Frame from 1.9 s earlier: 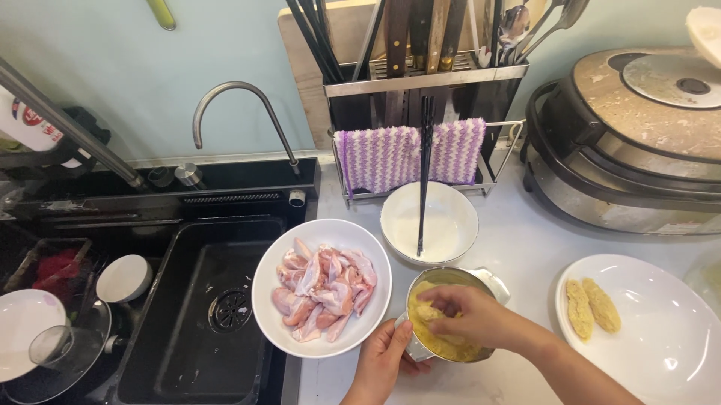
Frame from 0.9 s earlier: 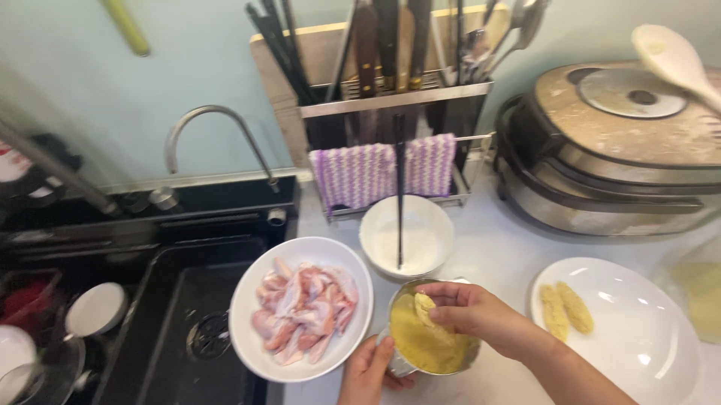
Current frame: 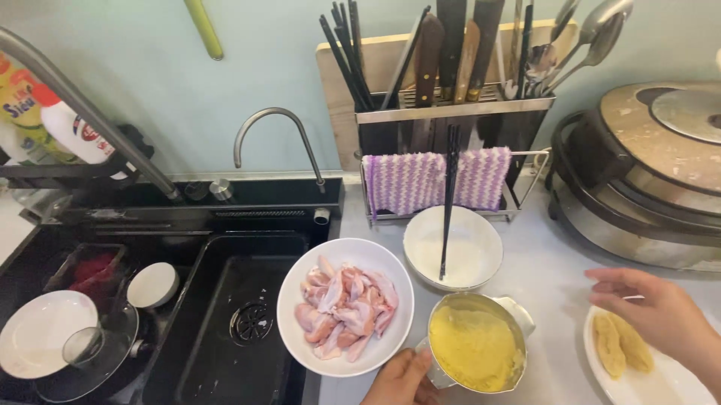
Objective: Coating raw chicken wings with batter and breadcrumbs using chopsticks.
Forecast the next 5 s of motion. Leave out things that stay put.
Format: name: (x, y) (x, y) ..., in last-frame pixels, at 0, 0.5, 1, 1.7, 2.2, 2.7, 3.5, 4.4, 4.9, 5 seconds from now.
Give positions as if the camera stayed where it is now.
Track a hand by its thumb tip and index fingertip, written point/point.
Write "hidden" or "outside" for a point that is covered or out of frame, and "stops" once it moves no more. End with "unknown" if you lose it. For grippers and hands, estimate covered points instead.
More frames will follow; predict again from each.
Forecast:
black chopsticks: (448, 202) (448, 202) (451, 201) (549, 206) (513, 238) (502, 267) (534, 250) (557, 239) (606, 240) (610, 240)
chicken wing piece: hidden hidden (357, 293) (433, 255) (451, 251) (444, 259) (435, 254) (442, 234) (484, 230) (485, 230)
left hand: (425, 352)/(431, 368) (379, 319)/(371, 315) (384, 329)/(377, 317) (441, 252)/(418, 244) (446, 338)/(434, 335) (429, 388)/(414, 388) (425, 360)/(417, 374) (421, 359)/(427, 360) (424, 360)/(435, 352) (425, 357)/(439, 348)
right hand: (594, 299)/(592, 280) (470, 212)/(469, 201) (446, 191)/(456, 201) (515, 195)/(514, 218) (481, 244)/(479, 237) (477, 266)/(474, 269) (520, 233)/(510, 244) (584, 216)/(551, 234) (629, 211)/(589, 233) (627, 211)/(589, 233)

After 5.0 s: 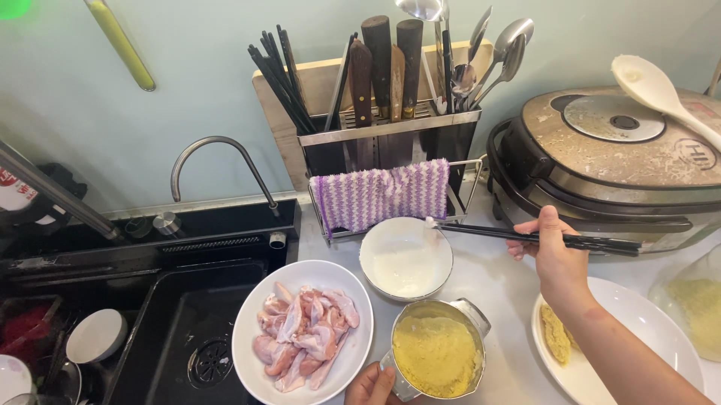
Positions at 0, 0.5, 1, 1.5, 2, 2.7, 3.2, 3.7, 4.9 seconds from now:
black chopsticks: (537, 236) (541, 235) (563, 232) (511, 302) (405, 214) (391, 208) stops
chicken wing piece: (431, 237) (423, 229) (423, 224) (420, 343) (420, 343) (407, 340) (416, 340) (411, 334) (407, 340)
right hand: (548, 208)/(522, 231) (554, 207)/(525, 229) (589, 203)/(554, 227) (498, 289)/(489, 309) (382, 194)/(403, 218) (414, 328)/(427, 376) (416, 356)/(414, 329) (411, 359)/(405, 310) (408, 363)/(399, 327)

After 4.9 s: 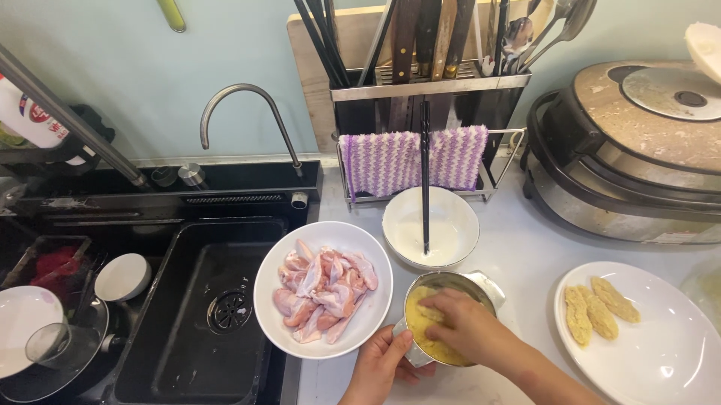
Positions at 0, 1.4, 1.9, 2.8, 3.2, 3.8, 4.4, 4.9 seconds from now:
chicken wing piece: (431, 312) (432, 314) (429, 321) (438, 308) (445, 308) (619, 285) hidden hidden
left hand: (408, 332)/(421, 336) (407, 332)/(421, 338) (408, 332)/(421, 338) (405, 334)/(420, 334) (409, 334)/(424, 337) (400, 332)/(410, 323) (413, 336)/(428, 333) (397, 358)/(395, 370)
right hand: (431, 334)/(424, 298) (434, 330)/(422, 300) (432, 324)/(419, 298) (437, 323)/(421, 294) (448, 311)/(434, 287) (625, 281)/(609, 258) (526, 277)/(532, 277) (455, 228)/(452, 222)

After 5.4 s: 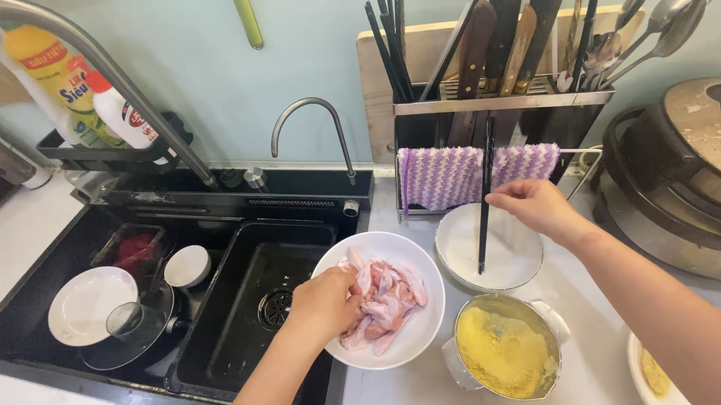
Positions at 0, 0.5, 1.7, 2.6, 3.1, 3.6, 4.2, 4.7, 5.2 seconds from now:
black chopsticks: (486, 195) (496, 197) (606, 240) (591, 229) (568, 253) (534, 263) (559, 241) (556, 237) (564, 246)
chicken wing piece: (347, 301) (339, 304) (487, 254) (477, 247) (476, 248) (475, 250) (457, 250) (460, 250) (469, 256)
left hand: (357, 297)/(353, 294) (360, 348)/(346, 331) (474, 262)/(462, 248) (455, 370)/(448, 380) (456, 350)/(464, 361) (453, 350)/(460, 362) (452, 354)/(457, 364) (455, 354)/(463, 361) (456, 353)/(464, 365)
right hand: (491, 200)/(492, 201) (484, 204)/(506, 213) (559, 249)/(556, 245) (577, 208)/(561, 226) (529, 251)/(535, 249) (499, 256)/(510, 259) (563, 214)/(543, 235) (548, 212)/(529, 236) (542, 232)/(531, 240)

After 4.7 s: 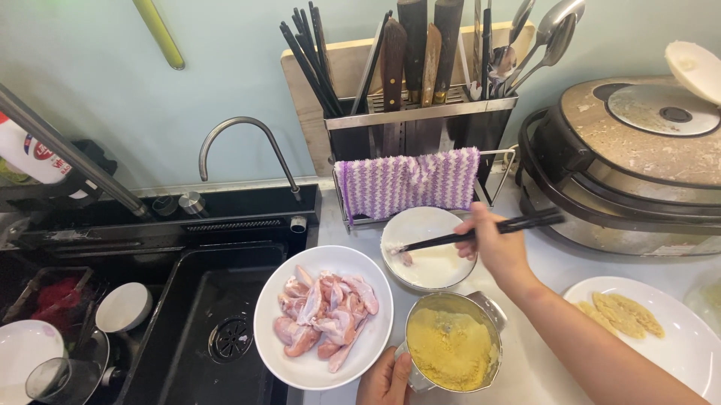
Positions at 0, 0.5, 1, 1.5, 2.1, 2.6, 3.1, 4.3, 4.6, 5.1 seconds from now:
black chopsticks: (480, 233) (484, 241) (490, 238) (551, 236) (561, 237) (555, 260) (518, 209) (418, 201) stops
chicken wing piece: (401, 254) (409, 259) (402, 251) (451, 233) (455, 231) (461, 324) (435, 322) (435, 322) (435, 322) (422, 336)
right hand: (471, 210)/(459, 234) (466, 230)/(459, 238) (497, 211)/(474, 234) (564, 209)/(530, 228) (577, 209)/(540, 227) (552, 220)/(539, 256) (493, 182)/(483, 220) (433, 376)/(424, 361) (433, 372)/(427, 351) (434, 355)/(426, 317)

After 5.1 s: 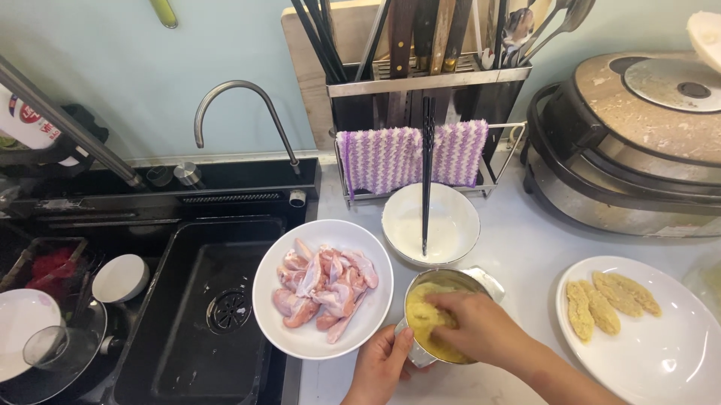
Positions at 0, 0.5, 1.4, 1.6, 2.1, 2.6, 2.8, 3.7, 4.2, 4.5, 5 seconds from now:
chicken wing piece: (427, 314) (429, 308) (430, 308) (429, 312) (433, 319) (433, 321) (431, 304) (431, 305) (445, 299) (480, 295) (646, 341)
right hand: (438, 333)/(431, 296) (432, 335)/(427, 286) (431, 338)/(426, 288) (432, 339)/(422, 297) (434, 334)/(418, 305) (436, 318)/(422, 294) (436, 319)/(423, 291) (437, 317)/(425, 294) (439, 302)/(426, 292) (476, 289)/(459, 274) (641, 328)/(633, 311)

